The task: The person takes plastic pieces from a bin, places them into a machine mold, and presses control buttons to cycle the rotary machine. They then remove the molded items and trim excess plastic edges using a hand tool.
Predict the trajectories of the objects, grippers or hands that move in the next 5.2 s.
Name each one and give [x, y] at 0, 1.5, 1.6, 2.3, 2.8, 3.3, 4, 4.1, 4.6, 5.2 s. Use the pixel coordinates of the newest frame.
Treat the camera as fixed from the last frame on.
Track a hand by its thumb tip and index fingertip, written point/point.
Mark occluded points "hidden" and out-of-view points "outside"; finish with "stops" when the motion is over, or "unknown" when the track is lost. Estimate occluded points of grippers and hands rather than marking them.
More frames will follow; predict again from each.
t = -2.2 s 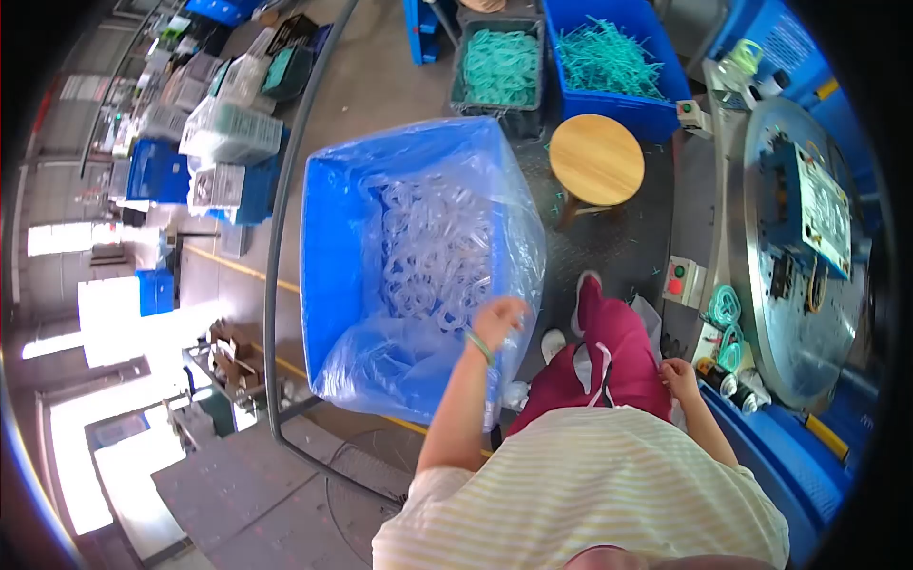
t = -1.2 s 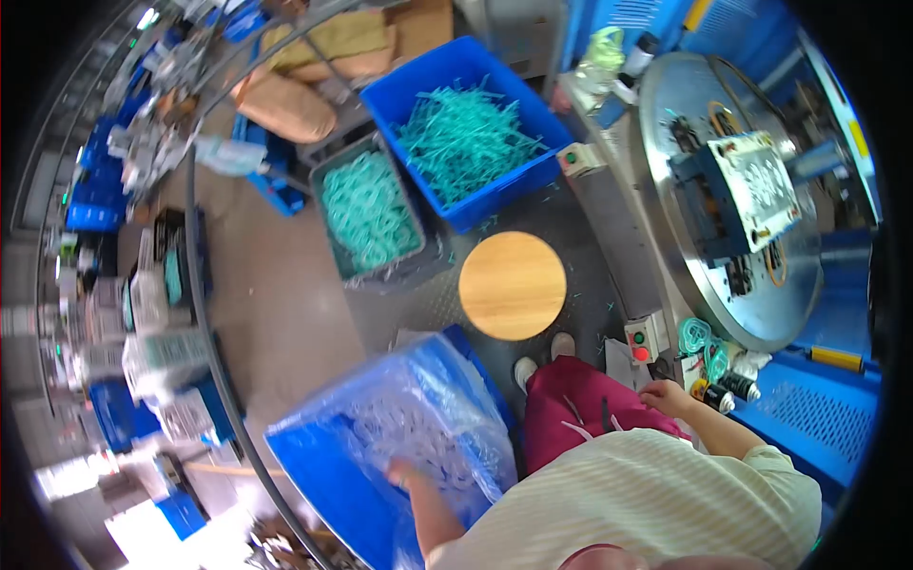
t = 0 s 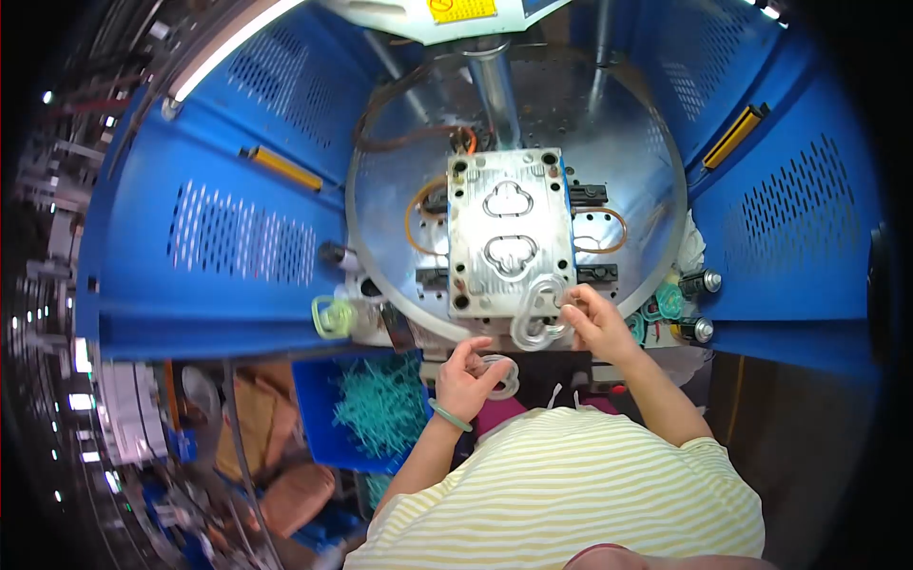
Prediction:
clear cloud-shaped plastic insert: [539, 313] [509, 199] stops
clear cloud-shaped plastic insert: [496, 378] [474, 239] [474, 239] [475, 238] [481, 237] [474, 234] [502, 247] [505, 248] [500, 290] [513, 258]
left hand: [505, 365]/[488, 341] [486, 202]/[490, 186] [487, 202]/[490, 187] [487, 203]/[490, 188] [492, 205]/[493, 192] [477, 188]/[480, 190] [484, 218]/[500, 221] [490, 232]/[502, 228] [493, 283]/[494, 262] [497, 271]/[496, 231]
right hand: [562, 316]/[560, 309] [519, 194]/[521, 181] [520, 193]/[522, 180] [519, 193]/[521, 178] [520, 196]/[516, 181] [527, 195]/[524, 180] [520, 238]/[520, 242] [525, 242]/[524, 246] [514, 279]/[520, 269] [526, 246]/[533, 243]

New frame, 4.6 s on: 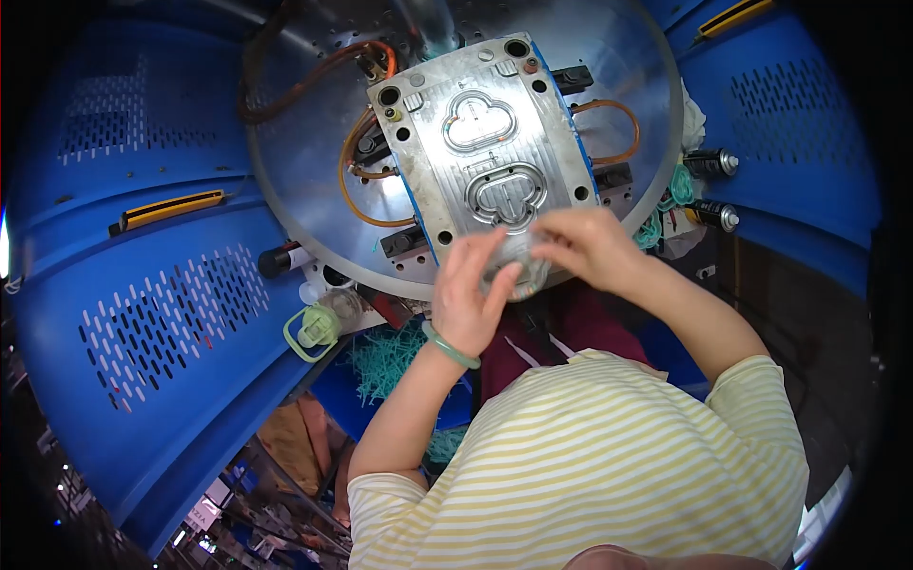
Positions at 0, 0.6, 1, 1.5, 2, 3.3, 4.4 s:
clear cloud-shaped plastic insert: [516, 262] [510, 200] stops
left hand: [514, 270]/[504, 237] [501, 234]/[483, 180] [502, 231]/[484, 178] [503, 230]/[486, 176] [502, 229]/[487, 175] [503, 226]/[489, 176] [472, 146]/[459, 103]
right hand: [540, 253]/[541, 232] [529, 184]/[534, 175] [530, 183]/[535, 174] [530, 182]/[539, 174] [531, 186]/[538, 172] [537, 214]/[528, 167] [526, 123]/[513, 88]

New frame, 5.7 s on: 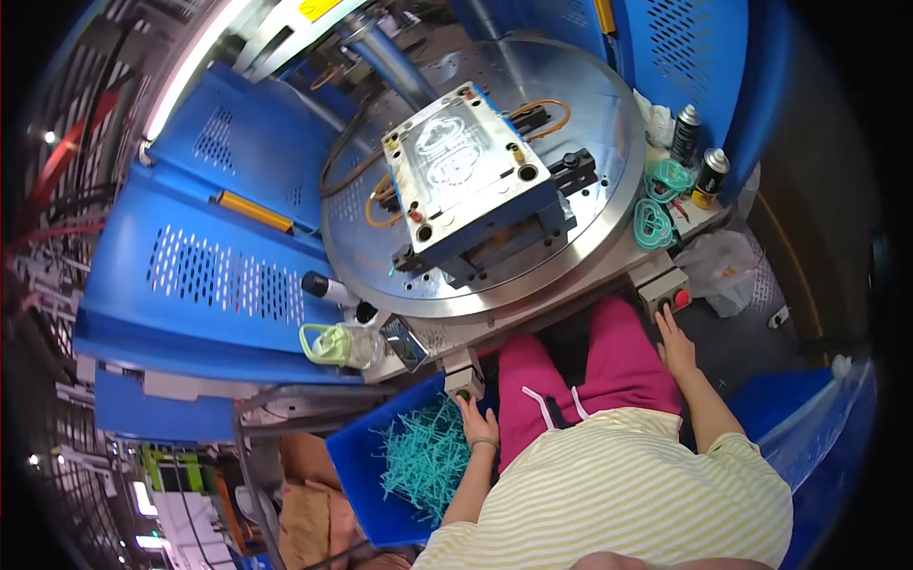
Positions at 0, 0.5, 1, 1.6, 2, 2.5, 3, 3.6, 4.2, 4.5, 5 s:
teal-rimmed cloud-shaped molded ring: [652, 224] [652, 224] [652, 224] [656, 222] [635, 253] [592, 293] [562, 344] [538, 352] [551, 338] [562, 340] [549, 355]
teal-rimmed cloud-shaped molded ring: [652, 228] [652, 228] [652, 228] [656, 225] [636, 256] [594, 296] [565, 346] [540, 354] [547, 347] [562, 344] [550, 361]
black trimming knife: hidden [675, 231] [675, 226] [675, 227] [664, 233] [658, 233] [621, 296] [573, 322] [584, 323] [597, 316] [579, 350]
teal plastic runner: hidden [651, 228] [651, 228] [654, 225] [635, 259] [594, 300] [566, 348] [545, 349] [555, 341] [569, 337] [549, 348]
left hand: [489, 410]/[472, 397] [490, 410]/[476, 398] [597, 317]/[593, 309] [655, 231]/[651, 240] [631, 267]/[631, 268] [583, 313]/[589, 311] [550, 358]/[560, 359] [545, 388]/[558, 385] [558, 382]/[561, 387] [554, 392]/[548, 392] [548, 362]/[549, 364]
right hand: [662, 349]/[660, 313] [668, 338]/[663, 319] [678, 244]/[681, 223] [672, 242]/[675, 220] [664, 236]/[666, 228] [658, 242]/[663, 244] [606, 307]/[599, 299] [553, 342]/[553, 338] [567, 339]/[566, 332] [578, 329]/[579, 328] [560, 359]/[566, 349]

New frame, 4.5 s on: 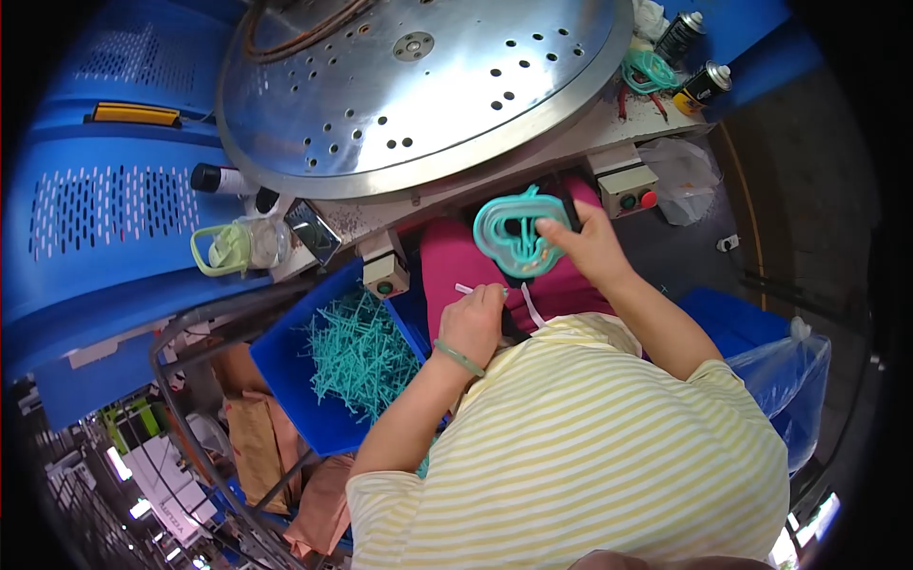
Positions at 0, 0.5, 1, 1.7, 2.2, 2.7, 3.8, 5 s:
teal-rimmed cloud-shaped molded ring: [519, 235] [502, 253] [513, 261] [523, 339] [525, 295] [467, 310] [496, 312] [497, 300]
teal-rimmed cloud-shaped molded ring: [519, 239] [503, 262] [514, 267] [528, 342] [527, 299] [471, 317] [502, 318] [494, 301]
black trimming knife: [569, 209] [543, 250] [560, 230] [548, 288] [553, 245] [510, 281] [516, 267] [542, 262]
teal plastic runner: [528, 231] [500, 243] [519, 266] [523, 341] [531, 297] [454, 300] hidden hidden
left hand: [504, 299]/[497, 298] [500, 263]/[500, 264] [527, 301]/[526, 295] [508, 309]/[508, 313] [355, 352]/[350, 352] [415, 308]/[464, 302] [488, 329]/[501, 312] [469, 312]/[472, 304]
right hand: [542, 222]/[541, 220] [517, 259]/[523, 246] [532, 236]/[531, 251] [537, 331]/[529, 311] [530, 276]/[533, 274] [494, 316]/[481, 296] [505, 291]/[514, 296] [514, 276]/[511, 274]

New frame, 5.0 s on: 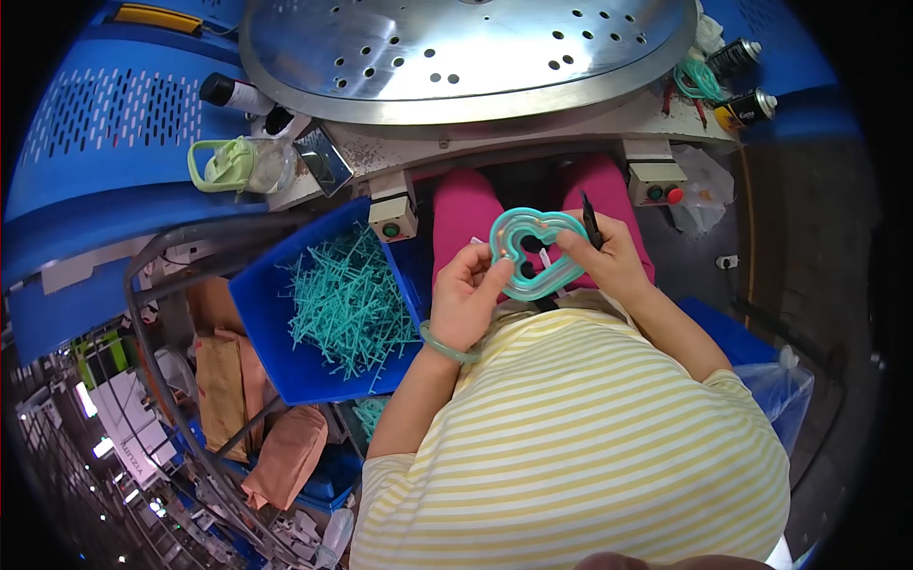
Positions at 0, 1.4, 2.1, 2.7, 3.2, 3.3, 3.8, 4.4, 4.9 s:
teal-rimmed cloud-shaped molded ring: [538, 254] [557, 250] [554, 248] [512, 231] [519, 233] [520, 233] [523, 234] [510, 235] [515, 258]
teal-rimmed cloud-shaped molded ring: [535, 254] [436, 260] [491, 323] [448, 278] [439, 289] [441, 293] [444, 296] [448, 285] [447, 290]
black trimming knife: [591, 224] [611, 194] [609, 188] [589, 193] [597, 193] [598, 194] [603, 198] [585, 229] [582, 238]
left hand: [502, 262]/[505, 255] [447, 260]/[494, 251] [505, 281]/[505, 238] [481, 238]/[495, 248] [480, 244]/[502, 246] [485, 244]/[505, 240] [492, 253]/[508, 237] [480, 238]/[495, 231] [482, 244]/[500, 238]
right hand: [561, 231]/[553, 230] [584, 195]/[562, 212] [583, 192]/[558, 206] [567, 204]/[554, 230] [571, 206]/[552, 227] unknown

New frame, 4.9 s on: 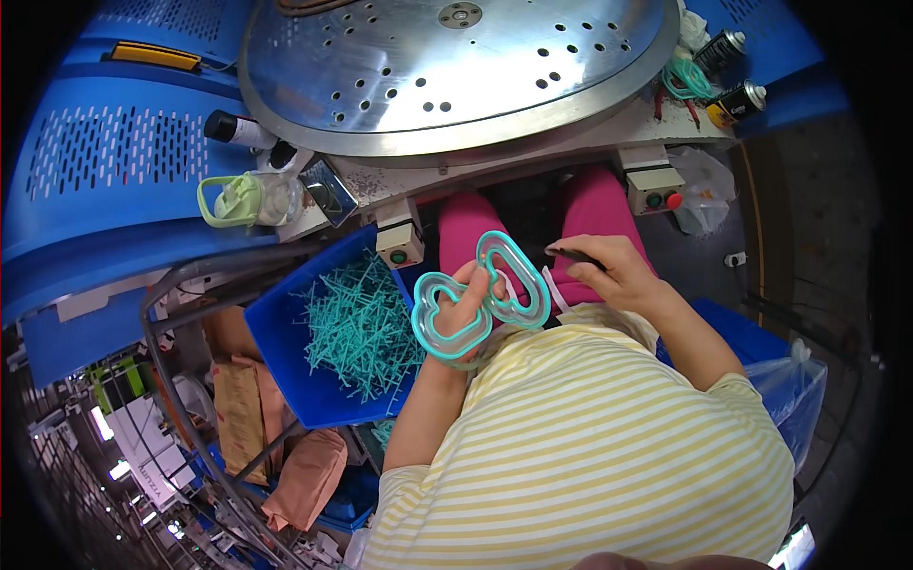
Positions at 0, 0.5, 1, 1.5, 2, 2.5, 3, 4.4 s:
teal-rimmed cloud-shaped molded ring: [514, 281] [524, 292] [520, 293] [533, 298] [507, 282] [527, 264] [510, 269] [453, 312]
teal-rimmed cloud-shaped molded ring: [451, 315] [458, 319] [455, 313] [466, 315] [495, 249] [504, 260] [499, 235] [447, 313]
black trimming knife: [576, 256] [567, 272] [571, 269] [573, 229] [545, 270] [567, 212] [572, 238] [485, 259]
left hand: [481, 270]/[499, 262] [494, 276]/[514, 275] [494, 274]/[513, 276] [510, 282]/[523, 277] [490, 265]/[482, 247] [488, 265]/[500, 251] [479, 259]/[497, 253] [452, 326]/[431, 312]
right hand: [569, 265]/[556, 244] [576, 276]/[568, 264] [579, 272]/[574, 263] [576, 236]/[577, 230] [526, 297]/[527, 278] [554, 249]/[554, 250] [568, 238]/[562, 227] [474, 287]/[465, 269]

